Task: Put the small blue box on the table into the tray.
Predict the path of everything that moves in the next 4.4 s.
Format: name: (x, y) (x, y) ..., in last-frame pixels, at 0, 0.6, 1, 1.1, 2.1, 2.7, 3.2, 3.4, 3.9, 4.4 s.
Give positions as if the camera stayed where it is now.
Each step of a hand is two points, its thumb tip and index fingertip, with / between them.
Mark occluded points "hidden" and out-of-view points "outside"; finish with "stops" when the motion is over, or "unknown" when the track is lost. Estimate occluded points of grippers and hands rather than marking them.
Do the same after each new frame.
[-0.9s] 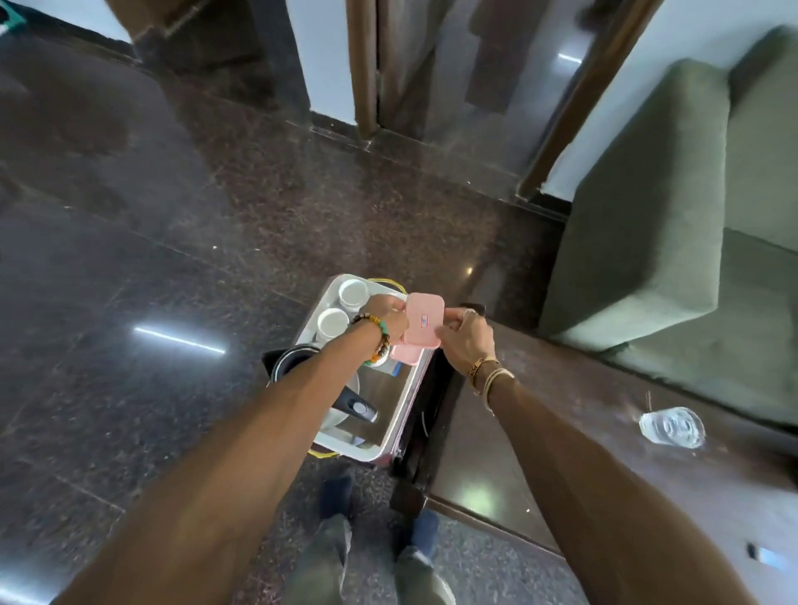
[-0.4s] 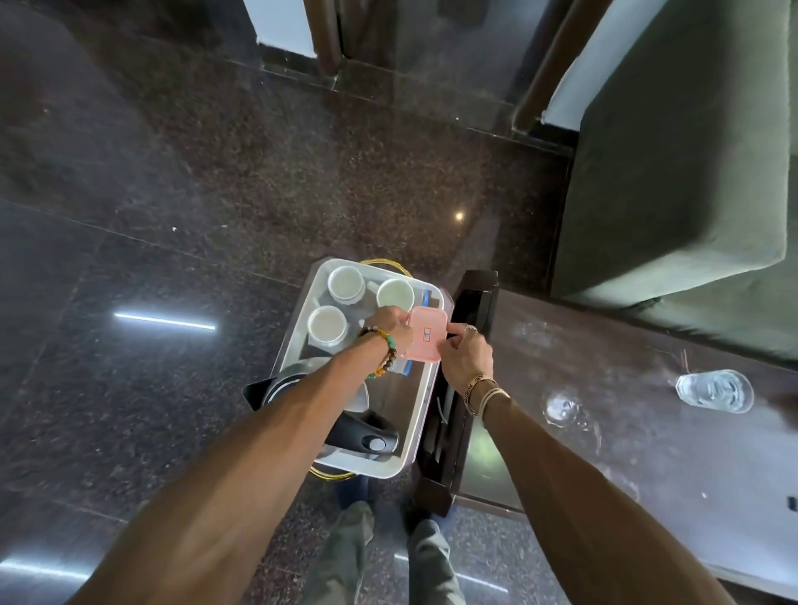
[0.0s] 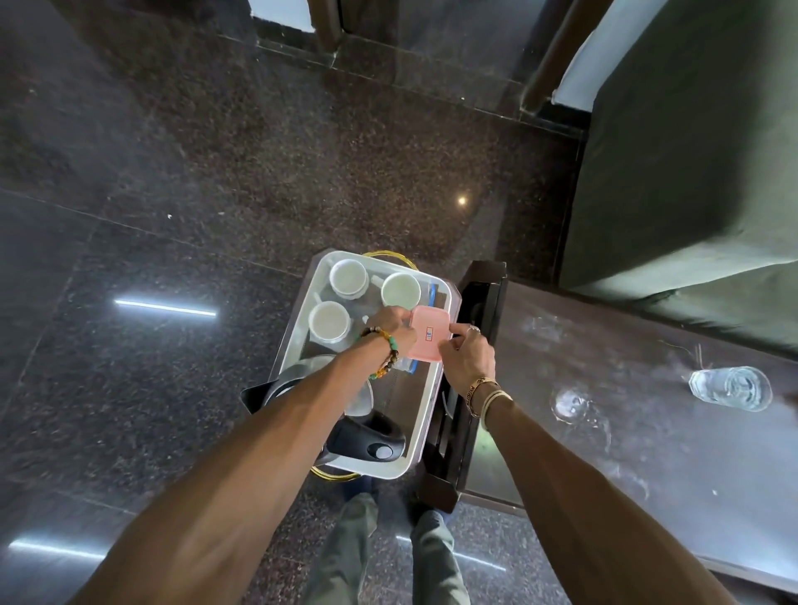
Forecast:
left hand: (409, 337)/(412, 319) (423, 318)/(425, 316) (637, 330)/(638, 313) (780, 356)/(781, 338) outside outside outside outside outside outside
right hand: (450, 344)/(447, 327) (491, 347)/(499, 322) (692, 396)/(715, 376) outside outside outside outside outside outside outside

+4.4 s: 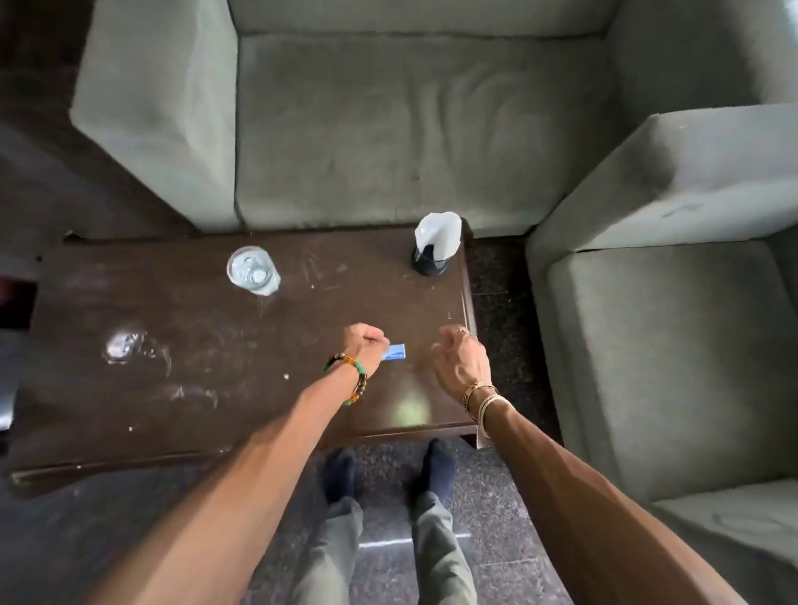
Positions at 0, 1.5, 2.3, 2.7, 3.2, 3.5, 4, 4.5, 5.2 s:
small blue box: (394, 353) (301, 308) outside outside outside outside outside outside outside
left hand: (381, 344)/(381, 339) (283, 311)/(285, 304) outside outside outside outside outside outside outside
right hand: (436, 349)/(437, 340) (311, 314)/(302, 299) outside outside outside outside outside outside outside

